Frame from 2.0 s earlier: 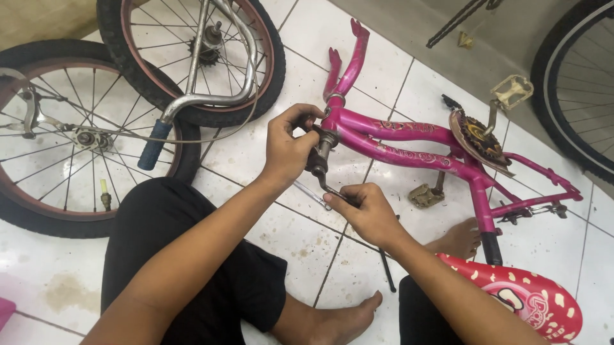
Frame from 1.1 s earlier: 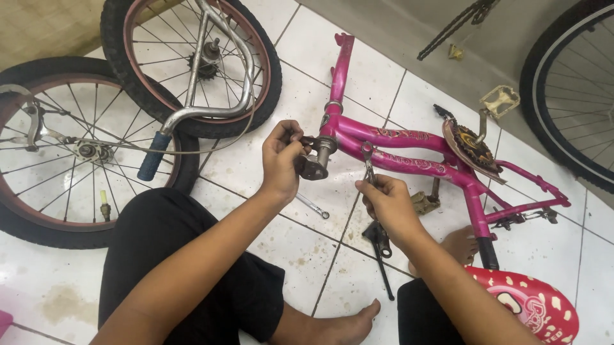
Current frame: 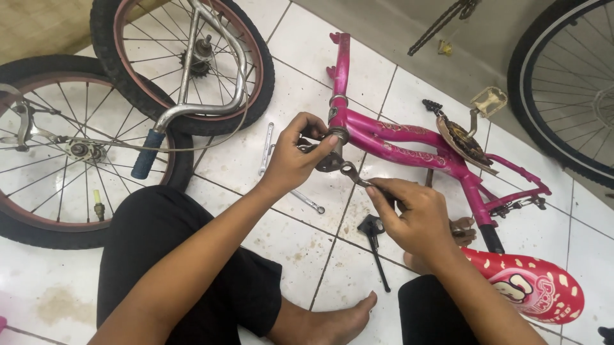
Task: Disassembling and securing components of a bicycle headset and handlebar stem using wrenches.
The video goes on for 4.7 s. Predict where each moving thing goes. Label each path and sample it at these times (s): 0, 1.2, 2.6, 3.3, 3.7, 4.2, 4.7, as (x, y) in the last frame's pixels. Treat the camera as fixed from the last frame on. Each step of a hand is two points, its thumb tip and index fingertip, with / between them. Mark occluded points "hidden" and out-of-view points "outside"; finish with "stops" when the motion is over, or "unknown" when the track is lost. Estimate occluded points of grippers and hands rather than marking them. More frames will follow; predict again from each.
dark offset ring wrench: (398, 199) (379, 194) (399, 196) (370, 199) (391, 196) (394, 197) (398, 192)
left hand: (339, 138)/(326, 133) (330, 139)/(320, 135) (351, 163)/(326, 141) (304, 137)/(310, 142) (305, 137)/(310, 141) (319, 138)/(322, 142) (316, 139)/(322, 138)
right hand: (369, 186)/(369, 182) (357, 195)/(378, 196) (368, 188)/(378, 197) (347, 195)/(351, 207) (364, 186)/(371, 201) (369, 189)/(383, 197) (369, 183)/(380, 188)

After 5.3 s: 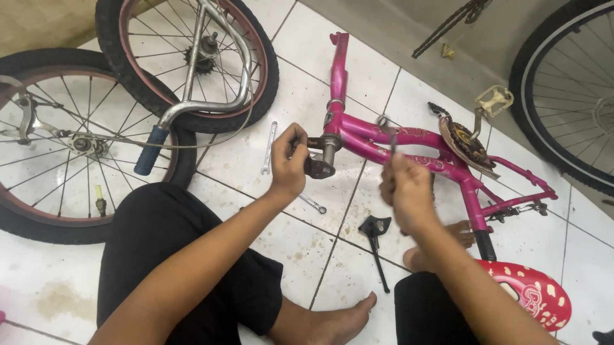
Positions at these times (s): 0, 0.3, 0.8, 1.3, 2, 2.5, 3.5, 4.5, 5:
pink bicycle frame: (414, 151) (414, 145) (416, 148) (429, 145) (433, 145) (425, 145) (410, 142) (410, 153) (404, 153)
dark offset ring wrench: (394, 172) (413, 162) (396, 190) (387, 195) (380, 193) (406, 173) (353, 186) (391, 169) (365, 165)
left hand: (306, 148)/(307, 149) (313, 146)/(315, 150) (352, 166)/(323, 141) (358, 162)/(342, 136) (341, 155)/(325, 102) (338, 175)/(330, 111) (340, 176)/(324, 113) (345, 194)/(329, 141) (308, 185)/(304, 136)
right hand: (397, 150)/(387, 177) (410, 144)/(400, 171) (388, 177)/(385, 180) (382, 181)/(374, 188) (381, 180)/(366, 190) (405, 168)/(389, 177) (348, 172)/(341, 191) (374, 154)/(381, 153) (341, 156)/(352, 150)

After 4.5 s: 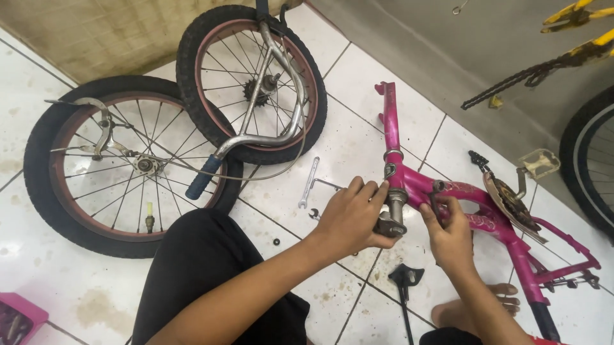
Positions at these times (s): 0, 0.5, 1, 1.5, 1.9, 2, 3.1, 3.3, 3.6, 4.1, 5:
pink bicycle frame: (465, 209) (455, 206) (452, 205) (454, 200) (449, 200) (443, 199) (441, 201) (441, 202) (441, 198) (447, 197) (473, 192)
dark offset ring wrench: (439, 218) (413, 211) (406, 208) (398, 204) (388, 201) (386, 199) (369, 202) (368, 204) (372, 204) (386, 207) (433, 211)
left hand: (395, 241)/(384, 185) (355, 223)/(356, 174) (329, 208)/(356, 170) (325, 194)/(356, 172) (323, 185)/(350, 169) (321, 181)/(348, 167) (314, 212)/(337, 167) (314, 211)/(338, 167) (316, 211)/(339, 167) (329, 215)/(351, 173) (402, 219)/(405, 190)
right hand: (424, 201)/(429, 200) (390, 198)/(399, 192) (388, 199)/(398, 195) (382, 197)/(400, 195) (375, 193)/(392, 193) (371, 191)/(388, 192) (356, 193)/(373, 193) (357, 194)/(373, 192) (358, 194)/(375, 191) (369, 198)/(386, 192) (414, 200)/(429, 187)

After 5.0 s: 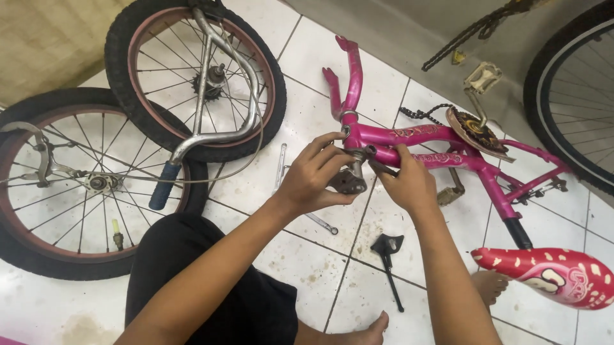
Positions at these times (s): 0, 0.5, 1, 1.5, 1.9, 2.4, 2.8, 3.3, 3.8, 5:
dark offset ring wrench: (395, 174) (411, 176) (425, 174) (260, 200) (41, 285) outside outside outside outside (150, 215)
pink stem clamp cap: hidden hidden hidden outside outside outside outside outside outside (136, 214)
left hand: (358, 188)/(354, 159) (380, 197)/(383, 160) (378, 198)/(383, 145) (216, 238)/(186, 198) (3, 325)/outside outside outside outside outside (175, 225)/(151, 186)
right hand: (374, 167)/(389, 152) (393, 166)/(402, 150) (405, 166)/(413, 158) (269, 191)/(272, 178) (106, 261)/(106, 249) outside/(27, 330) (33, 344)/(48, 332) outside/(45, 334) outside (158, 202)/(177, 205)

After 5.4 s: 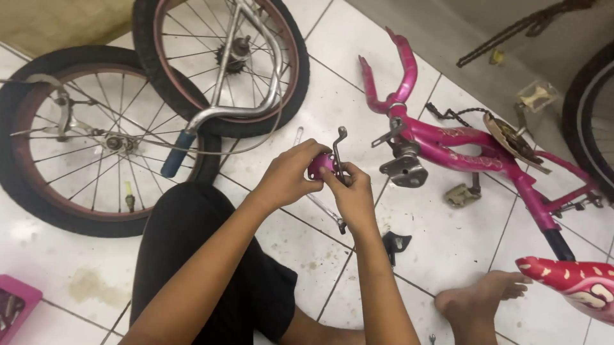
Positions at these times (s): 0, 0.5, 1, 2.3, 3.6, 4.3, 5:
dark offset ring wrench: (340, 180) (378, 210) (367, 217) (366, 206) stops
pink stem clamp cap: (320, 168) (348, 173) (343, 176) hidden hidden (336, 177) (336, 177)
chrome handlebar with blue grips and brake cable: (253, 59) (253, 59) (253, 59) (253, 59) (294, 61) (350, 20) (518, 59)
left hand: (319, 185)/(328, 153) (339, 186)/(350, 162) (336, 188)/(344, 165) (262, 110)/(227, 91) (255, 109)/(241, 83) (238, 97)/(241, 79) (275, 181)/(288, 133)
right hand: (320, 170)/(327, 173) (375, 208)/(377, 203) (366, 213)/(372, 211) (320, 128)/(316, 127) (273, 73)/(277, 69) (325, 39)/(328, 35) (552, 136)/(556, 117)

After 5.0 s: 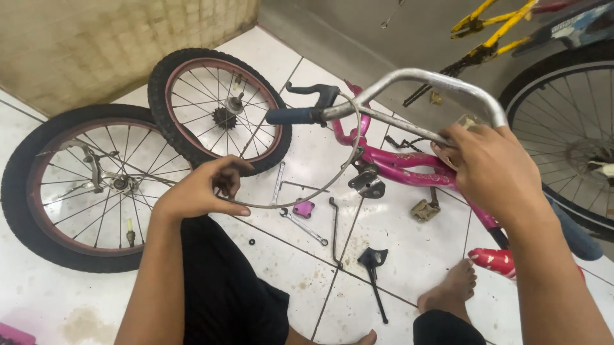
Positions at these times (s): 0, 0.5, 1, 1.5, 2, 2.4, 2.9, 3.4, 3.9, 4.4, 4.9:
pink stem clamp cap: (303, 208) (303, 208) (303, 208) (303, 208) (303, 208) (303, 208) (303, 208) (303, 208) (302, 202) (319, 206) (368, 215)
chrome handlebar with blue grips and brake cable: (422, 101) (433, 116) (418, 153) (390, 179) (388, 187) (388, 193) (393, 191) (404, 190) (414, 192) (411, 194) (408, 193)
left hand: (242, 217)/(251, 175) (312, 204)/(315, 205) (304, 97)/(307, 95) (320, 233)/(312, 186) (341, 248)/(344, 250) (341, 209)/(351, 202) (346, 201)/(355, 204) (343, 194)/(356, 200) (347, 191)/(358, 198) (345, 196)/(357, 202) (342, 196)/(351, 203)
right hand: (449, 153)/(450, 139) (458, 173)/(456, 152) (464, 188)/(439, 174) (447, 212)/(419, 206) (450, 228)/(416, 218) (443, 236)/(411, 227) (431, 247)/(430, 236) (351, 239)/(344, 236) (319, 228)/(311, 221) (351, 222)/(347, 211) (364, 221)/(386, 192)

